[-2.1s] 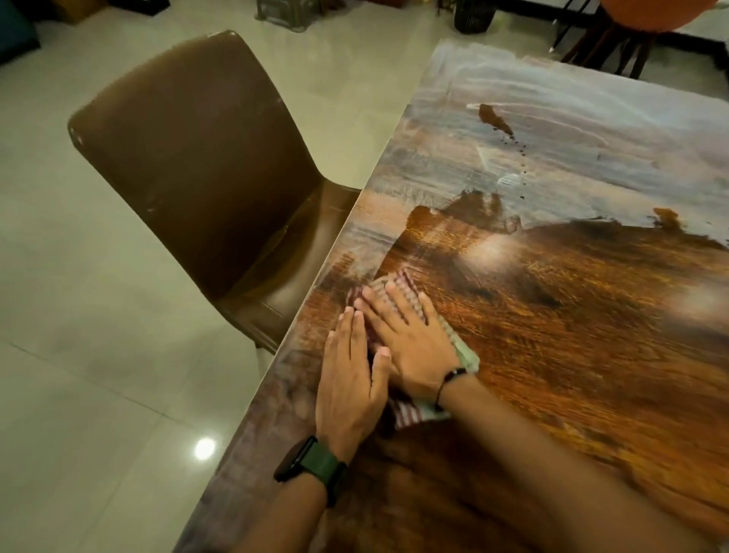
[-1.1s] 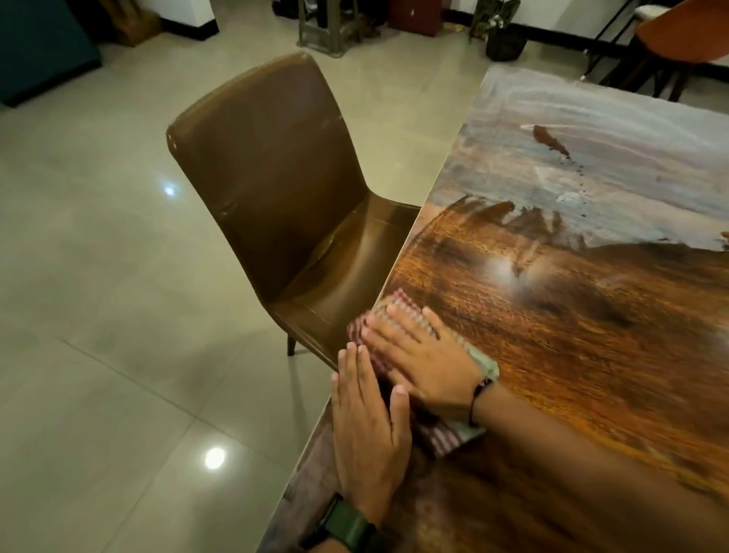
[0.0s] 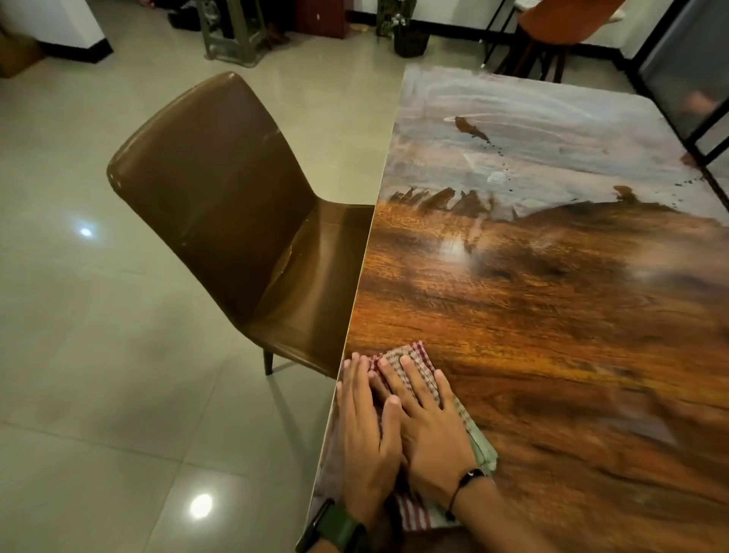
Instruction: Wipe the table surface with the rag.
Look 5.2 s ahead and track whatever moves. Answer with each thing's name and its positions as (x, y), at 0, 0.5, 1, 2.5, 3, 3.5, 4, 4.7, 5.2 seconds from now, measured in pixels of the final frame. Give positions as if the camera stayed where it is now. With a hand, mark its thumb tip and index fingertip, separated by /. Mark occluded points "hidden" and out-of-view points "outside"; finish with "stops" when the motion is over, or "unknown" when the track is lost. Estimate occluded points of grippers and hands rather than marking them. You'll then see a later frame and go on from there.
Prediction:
red checkered rag with green patch: (426, 433) (402, 255) (393, 299) (387, 205) (395, 183) (395, 175) (397, 233) (401, 209) (414, 157)
left hand: (393, 389)/(360, 347) (413, 329)/(383, 303) (344, 270)/(361, 307) (356, 32)/(361, 46) (382, 94)/(378, 99) (411, 151)/(431, 160) (409, 144)/(429, 162) (422, 122)/(441, 148) (428, 118)/(443, 142)
right hand: (382, 427)/(374, 380) (375, 237)/(376, 211) (369, 276)/(392, 266) (392, 181)/(426, 192) (410, 164)/(436, 168) (413, 163)/(434, 173) (427, 223)/(433, 246) (429, 203)/(428, 224) (439, 156)/(452, 167)

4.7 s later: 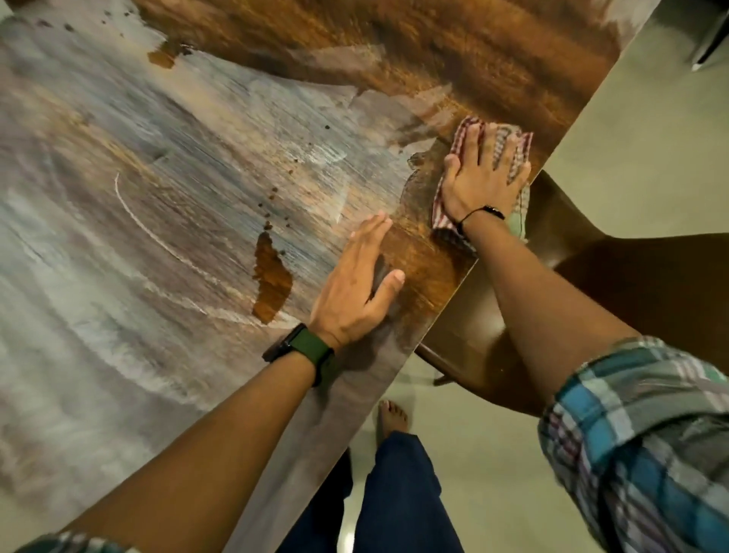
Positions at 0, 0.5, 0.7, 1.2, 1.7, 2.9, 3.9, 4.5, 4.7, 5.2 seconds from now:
red checkered rag with green patch: (483, 182) (411, 261) (440, 136) (390, 296) (386, 75) (388, 254) (275, 110) (199, 42) (160, 5) (221, 58)
left hand: (403, 268)/(389, 218) (377, 282)/(366, 238) (380, 282)/(366, 235) (346, 235)/(307, 199) (353, 234)/(310, 201) (311, 124)/(273, 104) (162, 94)/(136, 77) (159, 54)/(136, 45) (161, 62)/(130, 49) (121, 40)/(96, 10)
right hand: (455, 156)/(478, 127) (367, 246)/(373, 202) (406, 114)/(419, 83) (332, 305)/(319, 259) (342, 62)/(343, 34) (331, 267)/(322, 240) (230, 115)/(211, 87) (149, 35)/(133, 4) outside (182, 58)/(162, 30)

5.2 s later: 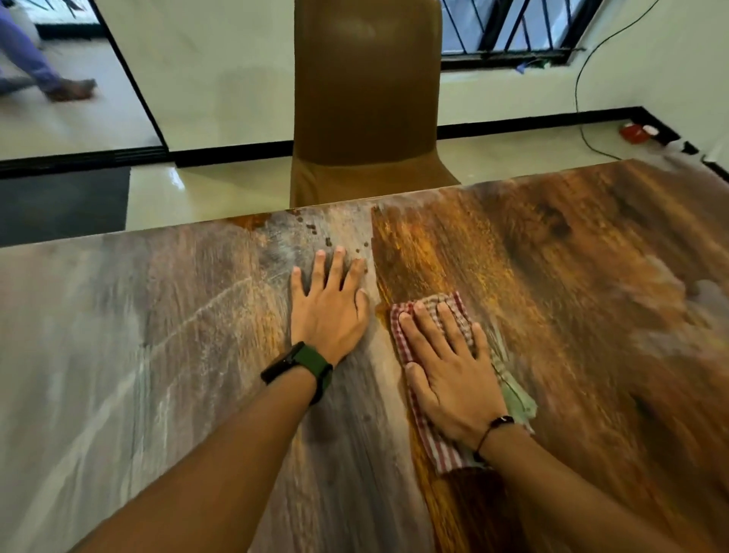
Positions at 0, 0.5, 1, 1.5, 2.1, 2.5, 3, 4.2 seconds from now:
red checkered rag with green patch: (453, 382) (398, 229) (498, 216) (347, 233) (319, 246) (314, 358) (297, 325) (288, 372)
left hand: (362, 286)/(359, 250) (363, 290)/(350, 250) (361, 291)/(347, 259) (340, 282)/(318, 250) (220, 273)/(205, 240) (222, 270)/(214, 240) (216, 270)/(210, 240) (199, 266)/(194, 233)
right hand: (413, 360)/(408, 311) (364, 208)/(361, 186) (467, 186)/(474, 178) (308, 211)/(312, 211) (274, 230)/(280, 198) (261, 354)/(257, 311) (249, 323)/(236, 279) (231, 372)/(226, 323)

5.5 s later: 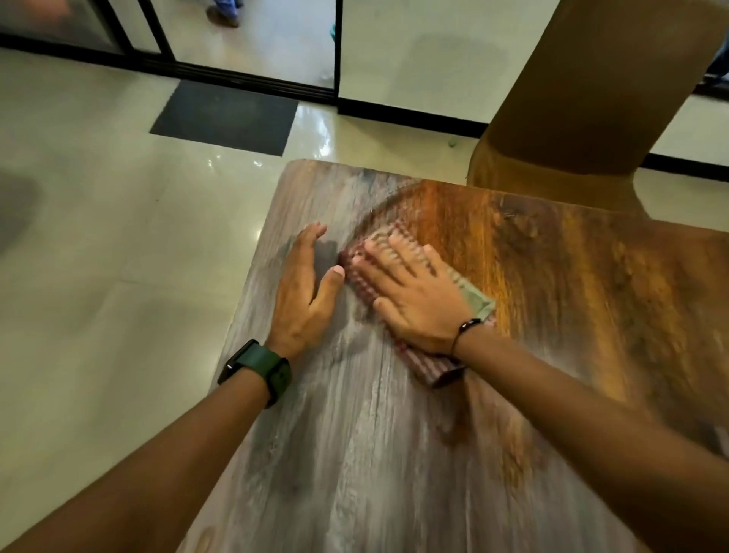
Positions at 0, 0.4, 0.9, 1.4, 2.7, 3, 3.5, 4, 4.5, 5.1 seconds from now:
red checkered rag with green patch: (417, 301) (354, 209) (445, 225) (357, 299) (377, 200) (348, 294) (305, 245) (319, 468) (304, 252) (281, 366)
left hand: (340, 263)/(326, 224) (351, 264)/(327, 215) (346, 259)/(317, 210) (309, 248)/(269, 211) (321, 254)/(291, 211) (287, 273)/(251, 235) (264, 397)/(224, 338) (228, 397)/(186, 342) (243, 403)/(199, 342) (214, 400)/(179, 343)
right hand: (377, 294)/(358, 252) (318, 191)/(319, 155) (406, 200)/(411, 166) (299, 299)/(293, 245) (335, 180)/(336, 149) (297, 295)/(284, 250) (257, 240)/(249, 201) (255, 479)/(245, 405) (253, 245)/(255, 207) (227, 376)/(210, 325)

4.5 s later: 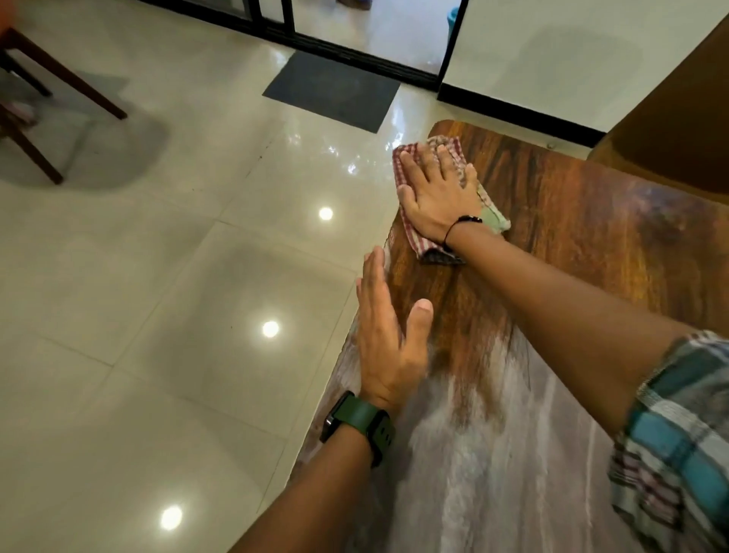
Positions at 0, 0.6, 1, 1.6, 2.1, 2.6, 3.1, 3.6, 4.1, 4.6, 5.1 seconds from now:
red checkered rag with green patch: (444, 201) (422, 291) (422, 235) (443, 483) (535, 286) (511, 533) (588, 342) outside (667, 383) outside outside
left hand: (425, 296)/(382, 244) (402, 288)/(358, 244) (388, 339)/(350, 285) (413, 435)/(393, 360) (412, 437)/(388, 362) (434, 445)/(407, 365) (434, 455)/(412, 370) (566, 542)/(533, 442) outside/(540, 462) (551, 540)/(545, 465) (550, 543)/(546, 465)
right hand: (403, 185)/(407, 153) (375, 289)/(366, 244) (369, 222)/(377, 218) (382, 458)/(397, 391) (500, 265)/(522, 233) (456, 495)/(486, 429) (547, 314)/(587, 284) outside/(536, 514) (625, 349)/(665, 322) outside/(632, 525) (697, 366)/outside

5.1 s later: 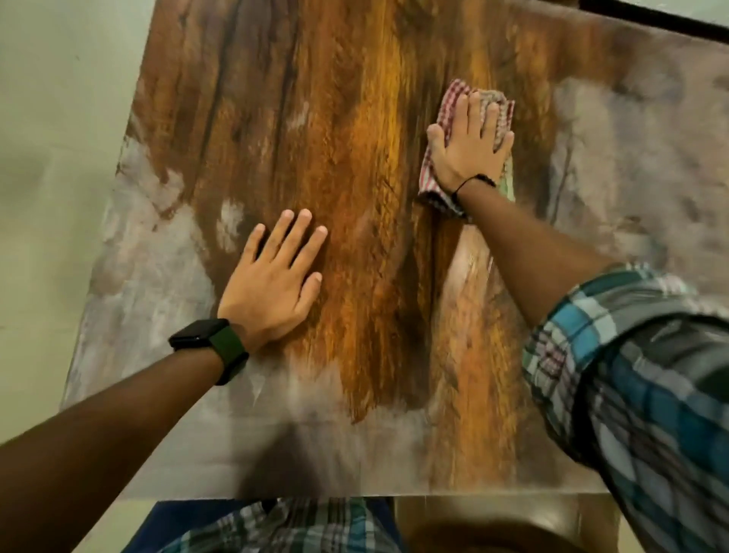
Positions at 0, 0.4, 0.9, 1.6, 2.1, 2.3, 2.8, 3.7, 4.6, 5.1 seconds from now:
red checkered rag with green patch: (468, 148) (452, 392) (394, 190) (326, 314) (175, 180) (174, 150) (152, 354) (126, 402) (144, 324) (127, 381)
left hand: (318, 272)/(318, 226) (320, 270)/(318, 227) (320, 271)/(316, 228) (215, 279)/(225, 273) (76, 331)/(55, 308) (56, 390)/(47, 367) (61, 410)/(39, 378) outside/(3, 381) outside/(32, 381) outside/(42, 374)
right hand: (435, 128)/(464, 100) (410, 362)/(438, 325) (348, 170)/(374, 133) (278, 335)/(255, 288) (116, 194)/(108, 147) (109, 160)/(124, 144) (88, 398)/(51, 367) (42, 414)/(88, 335) (70, 315)/(110, 255) (55, 384)/(74, 313)

